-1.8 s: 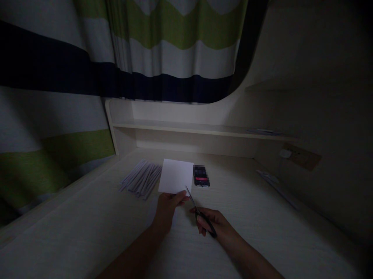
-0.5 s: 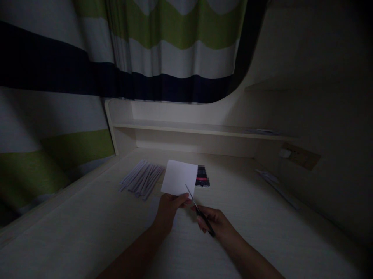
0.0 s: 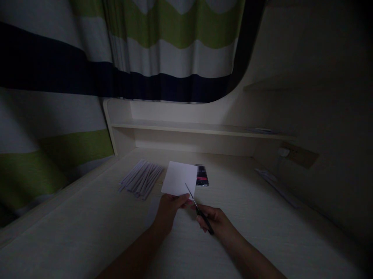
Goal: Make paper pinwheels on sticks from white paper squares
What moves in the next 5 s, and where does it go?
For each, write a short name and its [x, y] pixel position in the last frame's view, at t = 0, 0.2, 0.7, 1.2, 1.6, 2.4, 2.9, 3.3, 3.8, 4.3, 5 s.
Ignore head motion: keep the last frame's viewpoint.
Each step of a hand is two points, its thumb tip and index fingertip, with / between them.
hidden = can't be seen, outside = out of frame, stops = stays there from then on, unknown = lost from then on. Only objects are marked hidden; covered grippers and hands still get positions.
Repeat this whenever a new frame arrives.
white paper square: [180, 180] [180, 180] [181, 180] [179, 182] [180, 182] [196, 202] [200, 200] [200, 191] [177, 174] stops
black-handled scissors: [197, 208] [197, 209] [197, 208] [197, 209] [197, 209] [225, 190] [223, 192] [223, 194] [202, 206] [197, 211] [199, 211]
left hand: [189, 194]/[191, 201] [189, 194]/[192, 201] [185, 191]/[187, 197] [179, 185]/[180, 186] [180, 186]/[181, 187] [191, 203]/[193, 200] [190, 196]/[195, 197] [200, 205]/[201, 205] [181, 189]/[179, 193] [182, 189]/[184, 193] [183, 189]/[185, 191]
right hand: [195, 218]/[189, 209] [195, 218]/[188, 207] [195, 218]/[188, 210] [195, 220]/[190, 212] [195, 220]/[191, 213] [223, 189]/[216, 186] [215, 200]/[215, 189] [214, 196]/[217, 191] [198, 209]/[196, 205] [196, 216]/[191, 213] [199, 216]/[191, 214]

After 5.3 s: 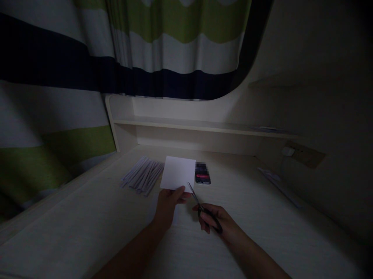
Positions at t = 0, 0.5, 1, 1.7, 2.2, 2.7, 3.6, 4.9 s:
white paper square: [178, 174] [179, 174] [179, 174] [178, 175] [180, 176] [182, 177] [181, 179] [201, 210]
black-handled scissors: [200, 208] [200, 208] [200, 207] [200, 207] [200, 207] [201, 207] [201, 208] [223, 189]
left hand: [185, 187]/[187, 189] [185, 187]/[188, 189] [185, 187]/[188, 190] [187, 189]/[188, 190] [189, 191]/[189, 191] [191, 193]/[191, 192] [183, 187]/[182, 182] [197, 207]/[197, 205]
right hand: [200, 213]/[193, 211] [198, 214]/[192, 210] [198, 214]/[193, 210] [197, 214]/[193, 210] [197, 214]/[192, 208] [197, 216]/[192, 207] [196, 218]/[192, 209] [221, 192]/[217, 186]

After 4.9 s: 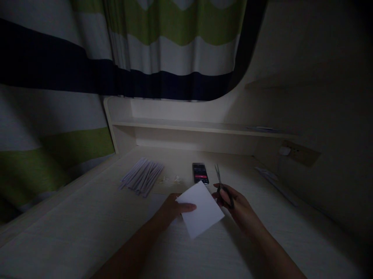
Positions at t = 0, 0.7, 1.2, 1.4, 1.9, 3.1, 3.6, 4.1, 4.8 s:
white paper square: [199, 209] [202, 191] [199, 190] [195, 187] [173, 173] [178, 174] stops
black-handled scissors: [221, 188] [225, 190] [222, 193] [220, 193] [199, 208] stops
left hand: [195, 206]/[195, 204] [197, 201]/[198, 198] [200, 202]/[200, 205] [197, 198]/[199, 207] [184, 187]/[184, 189] [189, 191]/[188, 196] [189, 192]/[188, 195] [191, 194]/[190, 197] [192, 195]/[191, 199]
right hand: [218, 191]/[214, 186] [215, 194]/[219, 186] [212, 196]/[216, 189] [211, 196]/[213, 189] [197, 213]/[192, 210] [197, 212]/[192, 211] [196, 213]/[191, 210] [196, 215]/[191, 209] [197, 217]/[190, 209]

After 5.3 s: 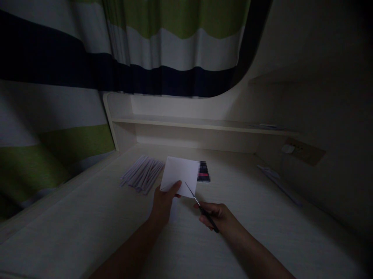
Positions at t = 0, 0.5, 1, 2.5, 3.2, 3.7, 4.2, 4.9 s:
white paper square: [180, 177] [181, 177] [180, 177] [179, 177] [202, 194] [199, 201] stops
black-handled scissors: [200, 207] [200, 207] [200, 206] [199, 213] [208, 227] stops
left hand: [180, 183]/[178, 182] [180, 183]/[179, 184] [180, 184]/[178, 183] [180, 183]/[179, 181] [198, 196]/[200, 195] [198, 202]/[202, 199] [201, 203]/[204, 197] [201, 204]/[205, 196]
right hand: [197, 218]/[193, 209] [197, 218]/[193, 210] [198, 218]/[194, 210] [204, 217]/[201, 221] [210, 194]/[207, 191] [208, 198]/[206, 197] [210, 207]/[202, 197] [211, 208]/[203, 197]

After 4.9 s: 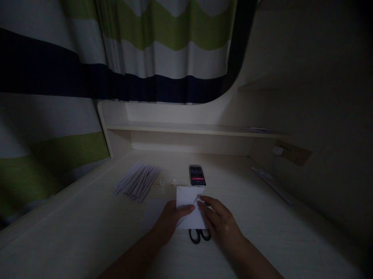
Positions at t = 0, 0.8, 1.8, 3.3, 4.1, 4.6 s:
white paper square: [191, 207] [196, 209] [195, 224] [191, 207] [191, 210] [193, 213]
left hand: [194, 209]/[199, 201] [197, 211]/[197, 211] [192, 222]/[189, 198] [190, 204]/[189, 198] unknown
right hand: [205, 213]/[196, 203] [198, 209]/[201, 212] [197, 225]/[198, 227] [206, 202]/[205, 205] [203, 212]/[198, 207] [202, 209]/[198, 202]

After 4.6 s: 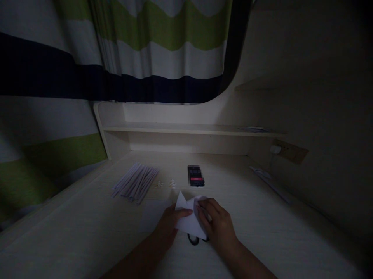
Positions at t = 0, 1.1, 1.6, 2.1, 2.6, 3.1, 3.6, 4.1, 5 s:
left hand: [193, 211]/[195, 209] [190, 208]/[191, 200] [190, 212]/[190, 203] [192, 210]/[192, 202] [190, 211]/[189, 203] [191, 210]/[190, 204] [190, 208]/[189, 202] [191, 208]/[189, 202] [191, 206]/[185, 199]
right hand: [200, 210]/[196, 203] [199, 217]/[192, 205] [197, 216]/[189, 207] [201, 221]/[190, 209] [197, 216]/[191, 210] [196, 215]/[192, 211] [197, 216]/[192, 211] [193, 208]/[196, 211] [195, 211]/[194, 213]

